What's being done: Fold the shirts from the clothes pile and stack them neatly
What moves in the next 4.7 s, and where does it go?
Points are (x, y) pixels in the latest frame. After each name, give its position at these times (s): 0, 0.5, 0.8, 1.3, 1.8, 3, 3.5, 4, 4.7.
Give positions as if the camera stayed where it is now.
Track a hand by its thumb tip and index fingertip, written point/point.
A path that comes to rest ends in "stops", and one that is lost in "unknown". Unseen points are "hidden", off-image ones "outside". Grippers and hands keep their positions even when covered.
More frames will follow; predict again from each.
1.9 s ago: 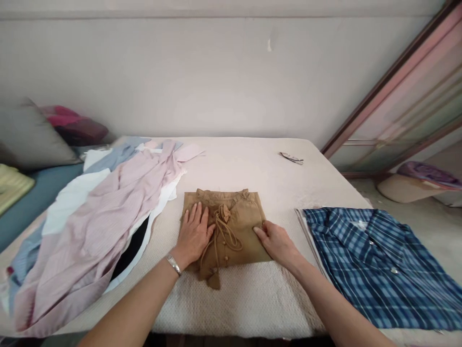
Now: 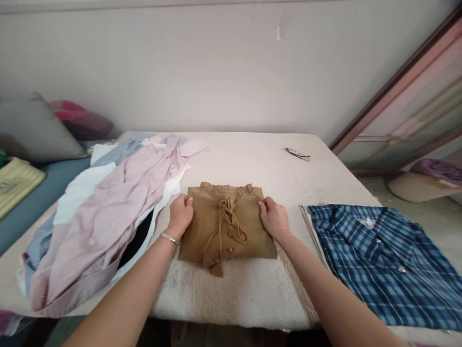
left hand: (191, 198)/(192, 204) (190, 210)/(187, 218) (186, 212)/(183, 217) (191, 237)/(185, 237) (193, 233)/(184, 233) (190, 204)/(189, 207) (194, 200)/(191, 195) (211, 208)/(204, 194) (194, 211)/(193, 206)
right hand: (262, 201)/(262, 206) (263, 212)/(262, 226) (261, 215)/(262, 223) (268, 233)/(274, 241) (267, 235)/(276, 241) (254, 203)/(263, 212) (259, 202)/(265, 202) (245, 211)/(251, 195) (256, 220)/(259, 210)

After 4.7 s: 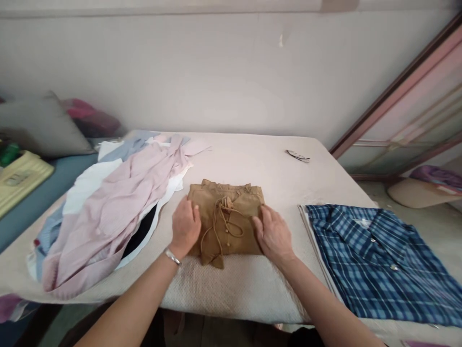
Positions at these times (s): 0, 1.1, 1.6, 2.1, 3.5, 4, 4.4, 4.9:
brown blouse with tie strings: (227, 219) (231, 227) (235, 237) stops
left hand: (197, 206)/(196, 202) (203, 227)/(200, 226) (197, 205)/(193, 209) (191, 202)/(192, 206) unknown
right hand: (256, 217)/(259, 208) (262, 224)/(268, 229) (267, 207)/(273, 212) (269, 201)/(270, 209) (266, 202)/(268, 207) (271, 195)/(272, 202) (267, 208)/(269, 212) (267, 219)/(271, 221)

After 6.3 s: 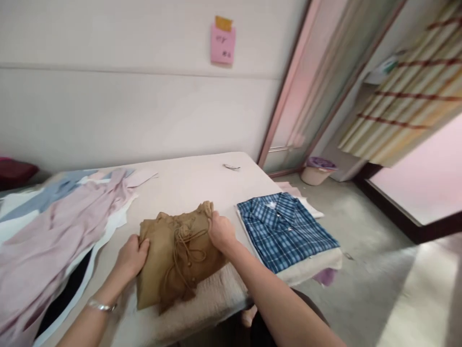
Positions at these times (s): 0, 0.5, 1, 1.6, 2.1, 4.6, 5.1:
brown blouse with tie strings: (180, 254) (294, 225) (287, 229) (277, 224) stops
pink striped shirt: hidden hidden hidden hidden hidden (25, 258) (50, 251)
left hand: (150, 237)/(145, 243) (253, 210)/(252, 212) (254, 221)/(251, 221) (272, 219)/(262, 204) (298, 237)/(286, 213) outside (78, 269)/(90, 259)
right hand: (213, 218)/(215, 219) (315, 198)/(318, 201) (308, 206)/(312, 208) (277, 204)/(280, 195) (294, 208)/(293, 196) unknown

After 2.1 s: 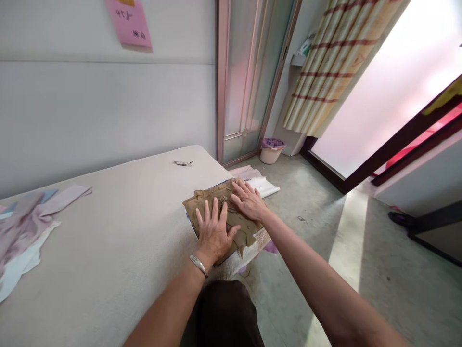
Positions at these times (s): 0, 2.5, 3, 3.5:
left hand: (234, 223)/(222, 202) outside outside outside

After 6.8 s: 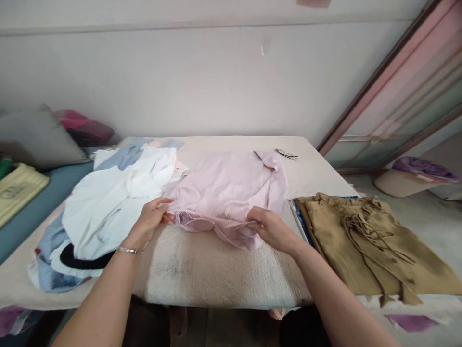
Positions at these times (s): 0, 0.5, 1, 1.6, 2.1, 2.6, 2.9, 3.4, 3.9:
pink striped shirt: (227, 196) (228, 193) (230, 191) (232, 192) (232, 189) (231, 188) (232, 188) (233, 188) (233, 194)
left hand: (171, 207)/(172, 202) (180, 215)/(180, 211) (197, 225)/(199, 229) (185, 227)/(189, 214) (190, 223)/(187, 225) (185, 212)/(185, 208) (204, 225)/(205, 212) (195, 221)/(199, 220) (185, 227)/(177, 236)
right hand: (253, 224)/(252, 229) (258, 210)/(266, 219) (250, 231)/(248, 235) (253, 236)/(251, 237) (255, 210)/(257, 213) (257, 207)/(258, 209) (256, 207)/(254, 208) (254, 209)/(253, 210) (257, 215)/(260, 223)

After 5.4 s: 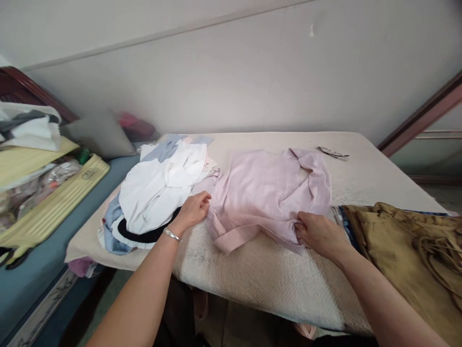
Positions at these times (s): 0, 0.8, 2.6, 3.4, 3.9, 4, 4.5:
pink striped shirt: (263, 193) (266, 192) (253, 220) (247, 212) (251, 215) (251, 215) (253, 210)
left hand: (209, 207)/(213, 203) (217, 229)/(222, 231) unknown
right hand: (300, 223)/(301, 228) (304, 222)/(303, 226) (286, 260)/(298, 255) (291, 165)/(292, 164) (274, 195)/(276, 185) (286, 199)/(287, 192) (305, 293)/(304, 285)

